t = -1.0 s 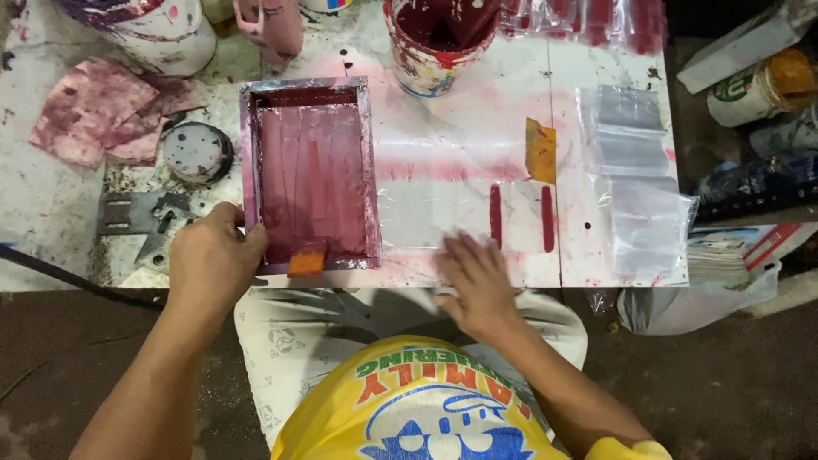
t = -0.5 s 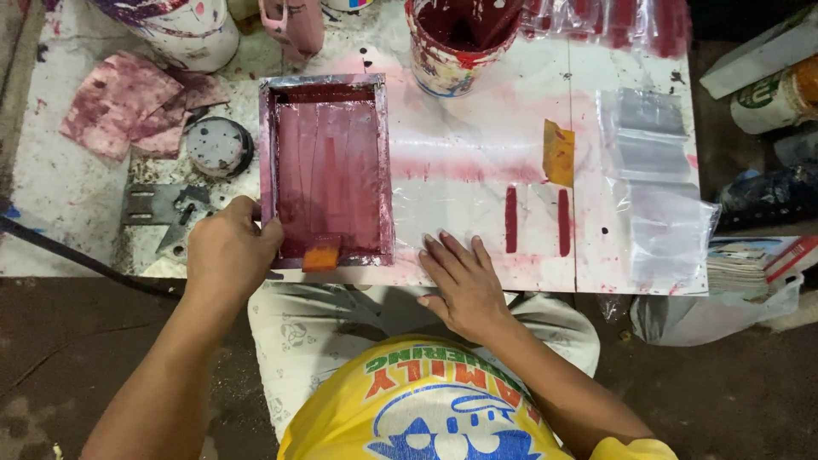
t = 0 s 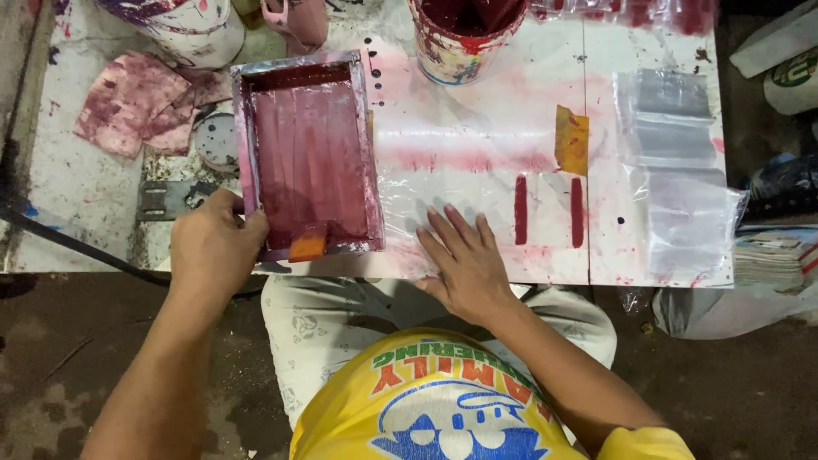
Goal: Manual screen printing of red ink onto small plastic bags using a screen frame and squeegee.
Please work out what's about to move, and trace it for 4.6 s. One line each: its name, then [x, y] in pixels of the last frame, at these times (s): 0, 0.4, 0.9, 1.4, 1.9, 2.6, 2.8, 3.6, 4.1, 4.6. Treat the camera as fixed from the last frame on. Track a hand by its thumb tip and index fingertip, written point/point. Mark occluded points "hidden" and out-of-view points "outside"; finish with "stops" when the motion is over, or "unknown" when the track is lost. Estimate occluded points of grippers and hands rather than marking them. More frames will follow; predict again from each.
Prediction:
red-inked screen printing frame with orange squeegee: [308, 156] [310, 157] [338, 166] [387, 167] [366, 163] [356, 158] [343, 153] [351, 157] [433, 188] [456, 202]
left hand: [258, 220]/[244, 217] [259, 221]/[245, 221] [286, 223]/[273, 222] [341, 217]/[321, 218] [315, 219]/[303, 219] [306, 217]/[292, 216] [293, 217]/[280, 215] [302, 218]/[290, 218] [388, 238]/[372, 235] [404, 246]/[395, 244]
right hand: [412, 284]/[417, 231] [395, 294]/[398, 240] [431, 291]/[431, 255] [511, 242]/[514, 215] [435, 241]/[456, 195] [454, 260]/[463, 214] [409, 284]/[414, 236] [398, 285]/[401, 235] [503, 283]/[503, 261] [510, 289]/[513, 269]

